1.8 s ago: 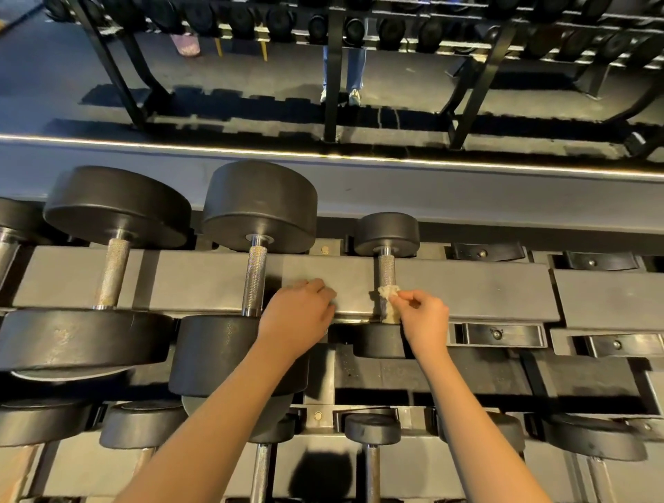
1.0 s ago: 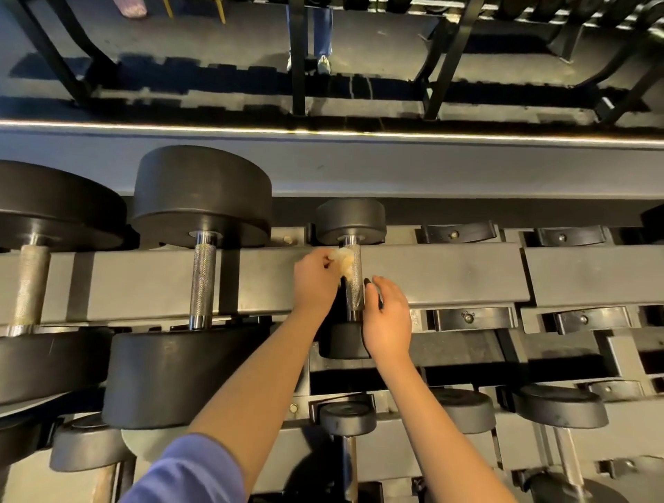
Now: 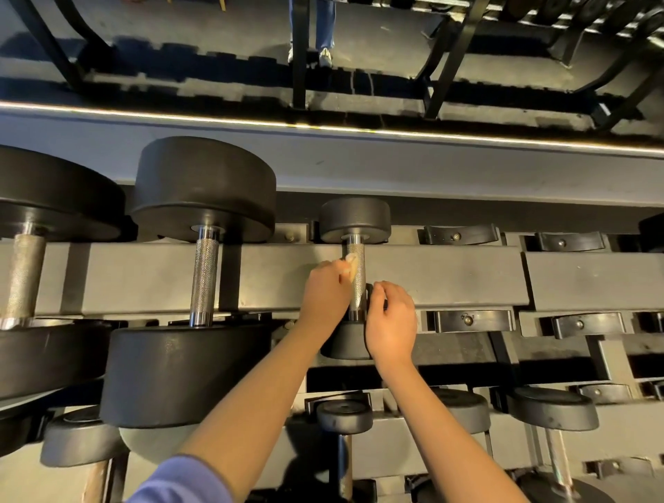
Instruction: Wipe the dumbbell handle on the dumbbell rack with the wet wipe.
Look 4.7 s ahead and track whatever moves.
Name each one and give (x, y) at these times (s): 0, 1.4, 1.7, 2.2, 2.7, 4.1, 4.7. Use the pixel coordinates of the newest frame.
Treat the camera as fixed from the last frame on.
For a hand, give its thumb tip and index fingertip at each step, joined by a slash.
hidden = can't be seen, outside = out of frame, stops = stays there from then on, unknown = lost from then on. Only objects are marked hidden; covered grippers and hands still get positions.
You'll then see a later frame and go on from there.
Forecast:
crumpled yellowish wet wipe: (352, 264) (347, 262) (349, 283) (351, 300) (363, 277) (358, 256) (359, 263)
left hand: (344, 267)/(347, 283) (349, 259)/(346, 278) (348, 284)/(344, 296) (348, 303)/(349, 315) (357, 259)/(359, 260) (339, 228)/(343, 209) (340, 238)/(342, 211)
right hand: (382, 286)/(368, 297) (382, 289)/(368, 297) (382, 289)/(369, 299) (383, 288)/(369, 302) (375, 268)/(369, 266) (358, 265)/(358, 265) (361, 274)/(360, 264)

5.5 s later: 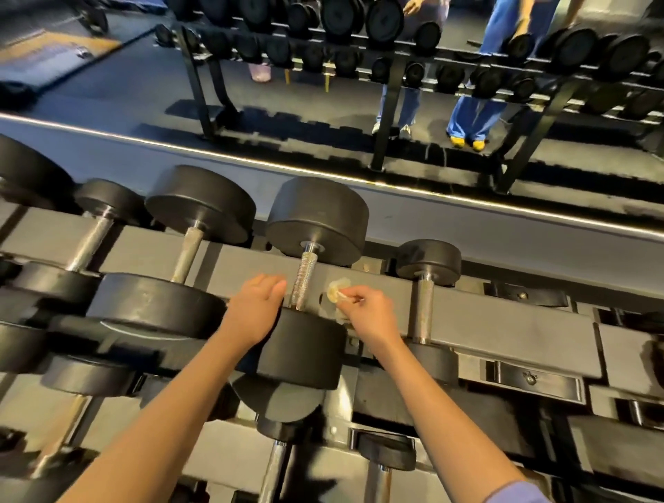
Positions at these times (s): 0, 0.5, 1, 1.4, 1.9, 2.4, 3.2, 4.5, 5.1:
crumpled yellowish wet wipe: (337, 290) (307, 263) (308, 262) (308, 267) (307, 276) (301, 292) (294, 278) (296, 288) (285, 296)
left hand: (283, 282)/(283, 278) (274, 279)/(284, 284) (269, 277)/(276, 276) (266, 277)/(275, 279) (267, 278)/(275, 278) (265, 278)/(274, 277) (296, 283)/(301, 271) (299, 292)/(286, 290) (290, 304)/(274, 301)
right hand: (337, 299)/(336, 290) (306, 268)/(309, 263) (306, 262)/(310, 267) (306, 268)/(308, 271) (307, 277)/(306, 284) (296, 299)/(301, 297) (299, 285)/(292, 275) (319, 280)/(317, 285) (317, 283)/(310, 285)

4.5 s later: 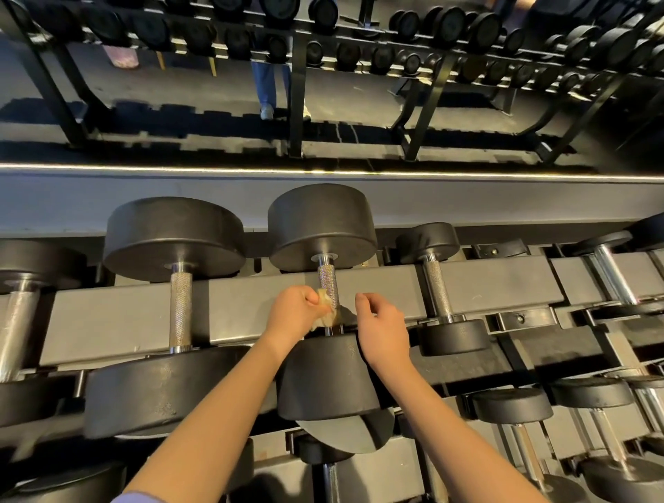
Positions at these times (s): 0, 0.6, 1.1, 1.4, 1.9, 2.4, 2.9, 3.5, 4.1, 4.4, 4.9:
crumpled yellowish wet wipe: (325, 306) (319, 318) (342, 293) (337, 305) (333, 288) (334, 291) (319, 298) (195, 318) (193, 317) (184, 330) (184, 305)
left hand: (327, 309)/(317, 313) (324, 325)/(311, 328) (342, 286)/(339, 274) (315, 248)/(310, 217) (308, 246)/(309, 216) (310, 250)/(310, 216) (222, 321)/(221, 304) (115, 321)/(134, 322) (118, 335)/(136, 335) (118, 333)/(133, 336) (120, 333)/(121, 328)
right hand: (361, 293)/(353, 298) (360, 297)/(349, 301) (346, 288)/(343, 276) (339, 299)/(339, 296) (339, 286)/(340, 289) (340, 284)/(337, 289) (325, 290)/(321, 284) (201, 309)/(199, 304) (197, 312)/(191, 316) (182, 338)/(189, 329) (190, 296)/(193, 305)

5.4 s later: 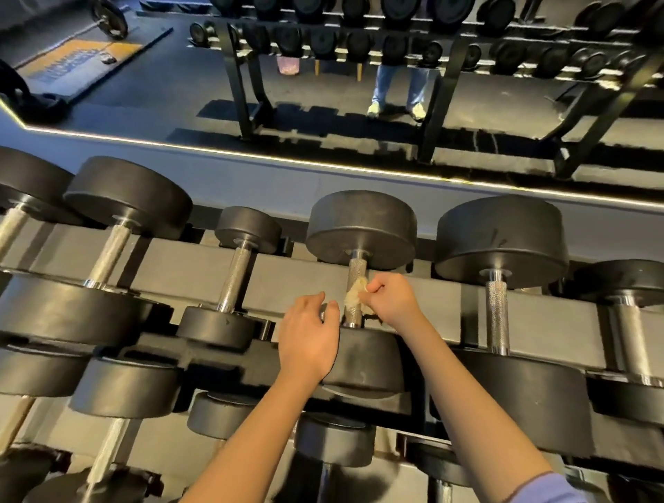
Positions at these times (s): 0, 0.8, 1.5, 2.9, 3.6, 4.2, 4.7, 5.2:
left hand: (329, 298)/(320, 287) (329, 294)/(330, 279) (327, 296)/(329, 284) (352, 280)/(342, 283) (354, 281)/(341, 284) (365, 289)/(361, 296) (323, 292)/(338, 298) (322, 292)/(333, 301)
right hand: (362, 296)/(368, 299) (370, 281)/(367, 286) (362, 280)/(363, 283) (386, 296)/(379, 295) (386, 297)/(380, 296) (375, 301)/(368, 292) (369, 294)/(366, 303) (363, 286)/(372, 297)

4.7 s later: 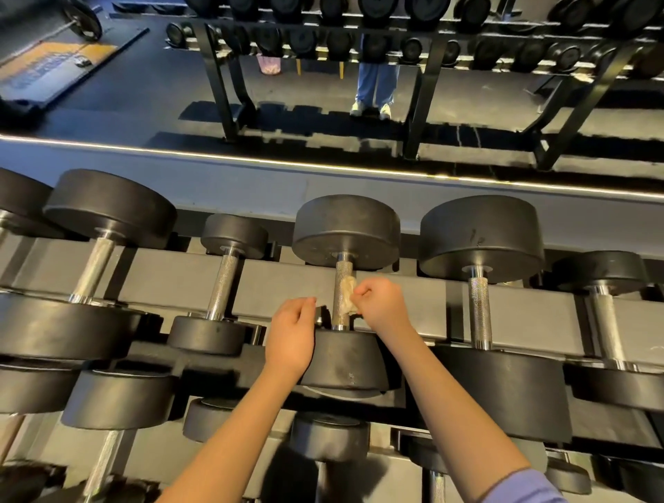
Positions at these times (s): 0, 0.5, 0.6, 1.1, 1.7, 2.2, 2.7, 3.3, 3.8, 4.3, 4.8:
crumpled yellowish wet wipe: (349, 294) (345, 282) (344, 282) (341, 266) (341, 304) (245, 304) (221, 295) (228, 282) (227, 287) (223, 282) (223, 282)
left hand: (310, 297)/(325, 302) (309, 297)/(320, 306) (309, 298)/(321, 305) (307, 297)/(317, 306) (285, 308)/(292, 301) (204, 302)/(208, 298) (200, 299)/(203, 287) (199, 300)/(200, 287) (198, 299)/(202, 287) (198, 301)/(201, 289) (191, 303)/(194, 290)
right hand: (356, 296)/(353, 305) (350, 288)/(358, 299) (350, 286)/(353, 295) (341, 271)/(347, 275) (348, 305)/(346, 310) (253, 297)/(252, 292) (213, 297)/(218, 309) (230, 279)/(231, 281) (227, 283)/(229, 281) (224, 284)/(225, 283) (226, 277)/(226, 284)

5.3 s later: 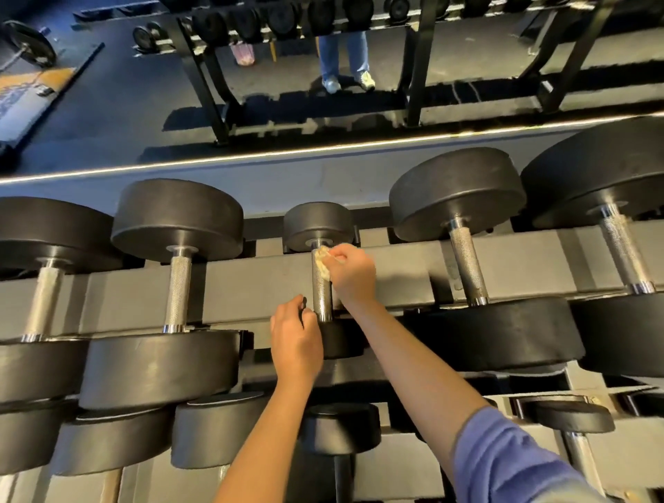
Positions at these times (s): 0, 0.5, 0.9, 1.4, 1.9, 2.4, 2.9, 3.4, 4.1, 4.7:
crumpled yellowish wet wipe: (323, 261) (329, 300) (315, 299) (314, 269) (314, 257) (312, 275) (315, 306) (357, 349) outside (460, 469)
left hand: (302, 308)/(299, 293) (306, 302)/(319, 305) (308, 296)/(316, 291) (311, 260)/(314, 270) (312, 256)/(312, 253) (311, 278)/(315, 283) (316, 306)/(309, 315) (357, 348)/(356, 342) outside (461, 466)/(461, 480)
right hand: (327, 253)/(326, 261) (329, 298)/(325, 302) (321, 300)/(314, 292) (325, 293)/(325, 293) (325, 294)/(328, 282) (328, 295)/(331, 283) (323, 312)/(325, 318) (400, 384)/(392, 367) outside outside

